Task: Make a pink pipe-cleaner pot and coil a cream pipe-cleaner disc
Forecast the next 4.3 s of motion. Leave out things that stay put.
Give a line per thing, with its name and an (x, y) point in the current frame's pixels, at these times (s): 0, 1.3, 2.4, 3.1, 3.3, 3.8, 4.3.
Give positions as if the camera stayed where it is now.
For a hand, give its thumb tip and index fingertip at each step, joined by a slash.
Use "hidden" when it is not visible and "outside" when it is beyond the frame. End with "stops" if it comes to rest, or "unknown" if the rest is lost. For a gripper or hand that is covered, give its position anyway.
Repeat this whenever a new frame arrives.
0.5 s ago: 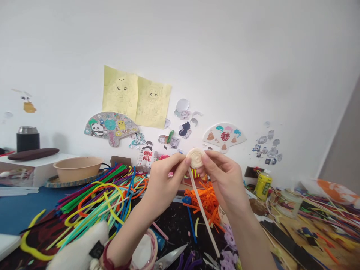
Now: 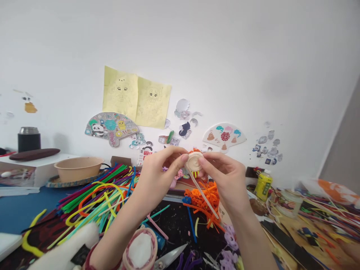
cream pipe-cleaner coiled disc: (195, 161) (197, 171) (193, 159) (191, 161) (192, 163) (193, 165) (192, 168)
left hand: (188, 157)/(189, 161) (194, 167)/(195, 176) (190, 161)/(189, 167) (191, 160)/(192, 163) (189, 162)/(191, 168) (188, 163)/(185, 178) (190, 162)/(193, 164)
right hand: (198, 159)/(199, 157) (200, 165)/(200, 166) (197, 159)/(199, 158) (191, 162)/(189, 159) (192, 164)/(190, 161) (195, 163)/(192, 161) (196, 163)/(193, 164)

